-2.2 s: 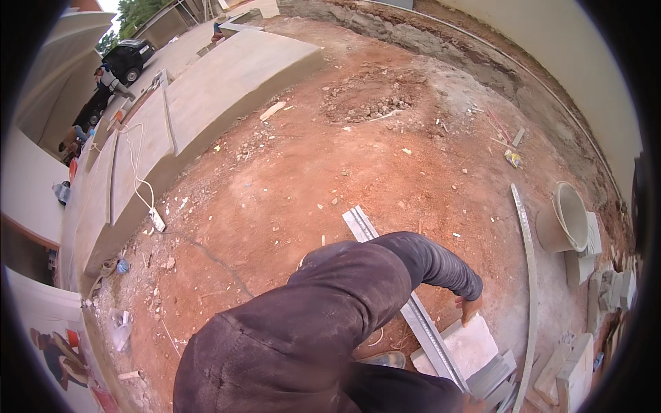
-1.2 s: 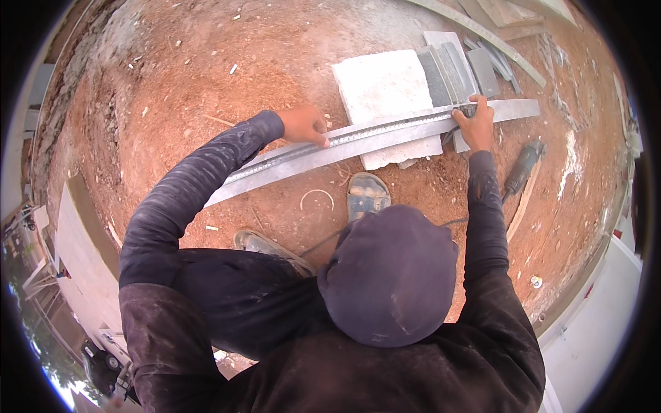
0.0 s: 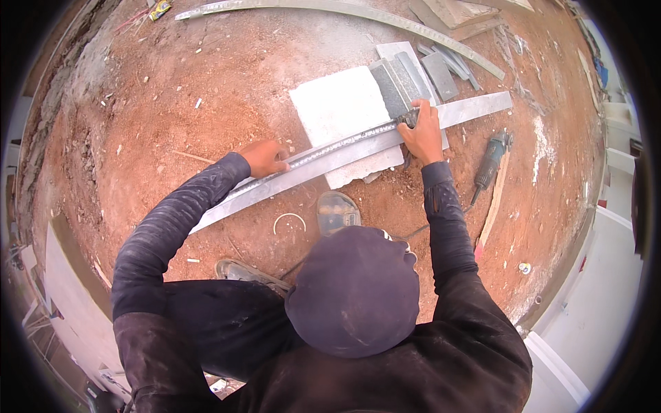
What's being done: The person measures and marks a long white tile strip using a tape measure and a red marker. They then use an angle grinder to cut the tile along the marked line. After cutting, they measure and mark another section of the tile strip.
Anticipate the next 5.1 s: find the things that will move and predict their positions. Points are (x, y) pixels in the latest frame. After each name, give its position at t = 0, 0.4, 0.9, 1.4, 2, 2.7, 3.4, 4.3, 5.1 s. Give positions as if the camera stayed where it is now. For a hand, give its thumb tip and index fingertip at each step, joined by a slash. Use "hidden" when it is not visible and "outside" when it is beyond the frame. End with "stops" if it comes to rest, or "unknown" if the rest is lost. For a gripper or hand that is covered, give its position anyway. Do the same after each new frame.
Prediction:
tape measure: (410, 119) (335, 116) (98, 74) hidden hidden hidden hidden hidden outside
red marker with white end: hidden hidden hidden hidden hidden hidden (253, 319) (253, 319) (216, 361)
left hand: (284, 168)/(285, 157) (290, 137)/(286, 132) (111, 184)/(113, 187) unknown
right hand: (404, 124)/(415, 103) (313, 130)/(330, 111) (89, 111)/(85, 68) unknown

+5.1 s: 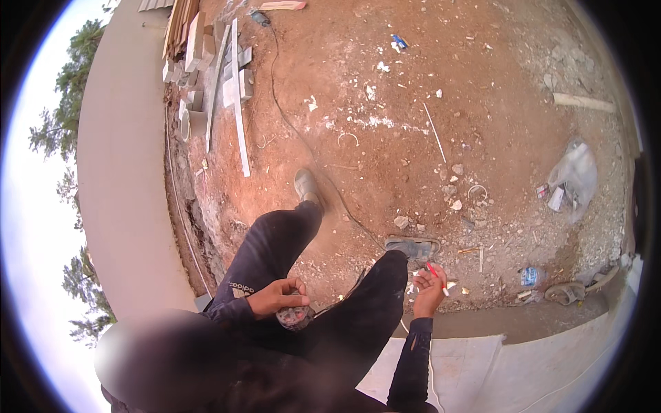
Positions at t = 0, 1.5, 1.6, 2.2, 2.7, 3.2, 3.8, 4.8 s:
tape measure: (294, 315) (177, 35) (176, 38) (214, 66) (226, 60) (230, 59) (229, 56) (239, 54)
red marker with white end: (437, 279) outside outside (260, 4) (264, 9) (269, 12) (273, 9) (283, 14)
left hand: (307, 301)/(304, 298) (195, 192)/(200, 192) (204, 195)/(208, 194) (262, 196)/(265, 196) (268, 194)/(273, 196) (269, 193)/(273, 198) (254, 172)/(259, 175) (242, 80)/(242, 79)
right hand: (435, 275)/(435, 266) (199, 23)/(195, 23) (201, 20)/(195, 22) (239, 40)/(233, 41) (242, 44)/(236, 45) (244, 47)/(238, 48) (250, 40)/(242, 41) (251, 48)/(241, 47)

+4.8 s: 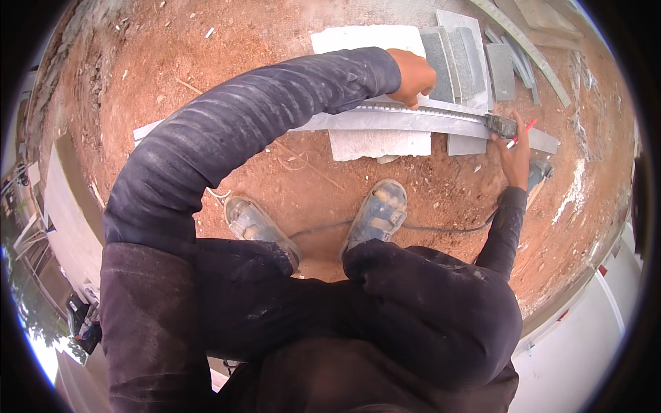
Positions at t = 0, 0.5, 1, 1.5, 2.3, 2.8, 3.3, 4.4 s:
tape measure: (501, 126) (493, 125) (478, 124) stops
red marker with white end: (523, 132) (516, 133) (525, 144) (429, 135) (426, 132) (430, 131) (426, 128) (453, 160)
left hand: (412, 108)/(419, 92) (419, 107)/(456, 120) (419, 107)/(448, 123) (417, 108)/(451, 122) (426, 113)/(448, 119) (432, 117)/(445, 117) (422, 107)/(451, 116) (416, 106)/(451, 118)
right hand: (496, 136)/(515, 111) (489, 137)/(507, 111) (541, 156)/(528, 117) (406, 129)/(408, 122) (402, 123)/(403, 117) (404, 129)/(404, 126) (405, 114)/(408, 109) (440, 139)/(444, 128)

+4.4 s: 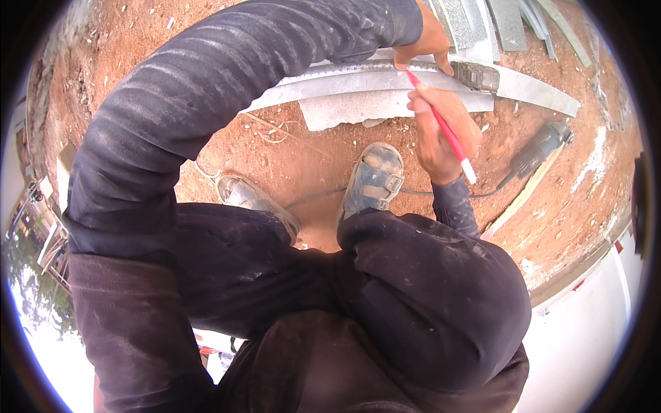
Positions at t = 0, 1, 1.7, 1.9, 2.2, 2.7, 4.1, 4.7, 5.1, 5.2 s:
long white tile strip: (347, 82) (347, 82) (347, 82) (347, 82) (347, 82) (347, 82) (309, 40) (295, 37) (329, 27) (329, 27)
tape measure: (477, 76) outside hidden hidden hidden outside (199, 172) (269, 165) (261, 169) (267, 180)
red marker with white end: (442, 124) (459, 50) (410, 52) (412, 55) (412, 59) (476, 58) (431, 26) (426, 20) (442, 92) (476, 75)
left hand: (399, 59)/(444, 71) outside outside outside outside (119, 19)/outside (195, 197)/(189, 183) (241, 179)/(249, 163) (225, 173)/(227, 151) (200, 161)/(194, 137)
right hand: (424, 98)/(427, 85) (445, 47)/(432, 31) (389, 49)/(386, 48) (389, 53)/(386, 54) (387, 59)/(386, 60) (443, 48)/(439, 25) (421, 54)/(415, 13) (408, 32)/outside (433, 84)/(434, 60) (460, 73)/(460, 45)

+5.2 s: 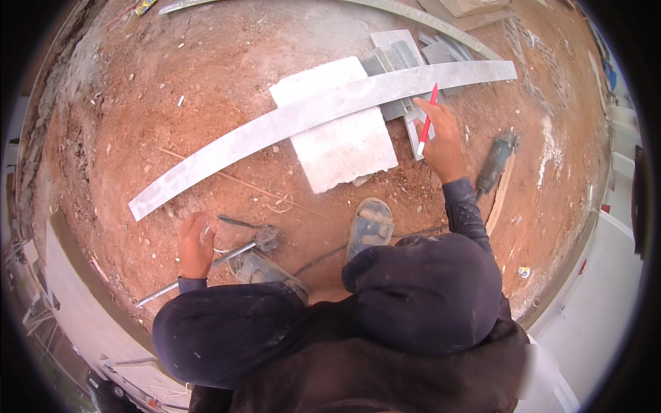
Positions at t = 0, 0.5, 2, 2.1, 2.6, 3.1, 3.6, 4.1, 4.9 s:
long white tile strip: (322, 107) (323, 103) (350, 97) (350, 93) (341, 84) stops
red marker with white end: (428, 119) (412, 78) (454, 193) (456, 208) (452, 187) stops
teal angle grinder: (496, 162) (496, 162) (496, 162) (496, 162) (507, 156) (510, 161) (510, 142) (482, 166) (482, 165)
left hand: (211, 233)/(206, 209) (178, 196)/(172, 165) (281, 132)/(285, 88) (297, 114)/(302, 73) (286, 102)/(288, 75) (421, 160)/(419, 147) (471, 197)/(459, 157) (440, 208)/(430, 180) (443, 201)/(433, 177)
right hand: (416, 122)/(412, 101) (420, 85)/(402, 67) (448, 201)/(452, 204) (447, 216)/(451, 221) (479, 164)/(497, 175) (493, 161)/(491, 157) (488, 164)/(473, 131) (499, 168)/(464, 148) (500, 162)/(469, 139)

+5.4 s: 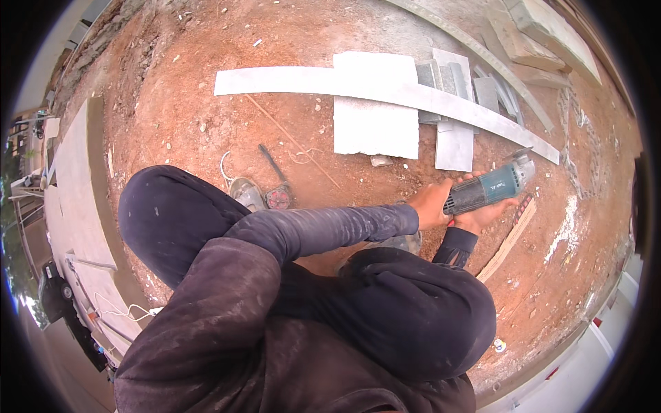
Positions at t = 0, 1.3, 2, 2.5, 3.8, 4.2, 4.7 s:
long white tile strip: (390, 90) (385, 83) (351, 68) stops
teal angle grinder: (492, 186) (440, 112) (421, 100) (420, 98) (420, 97) (421, 101) (421, 106)
left hand: (451, 218)/(447, 192) (308, 74)/(290, 71) (295, 68)/(279, 68) (296, 69)/(281, 67) stops
right hand: (516, 205)/(495, 167) (415, 145)/(442, 136) (401, 133)/(419, 129) (400, 130)/(418, 127) (398, 130)/(417, 127) (400, 135)/(416, 133) (399, 141)/(417, 138)

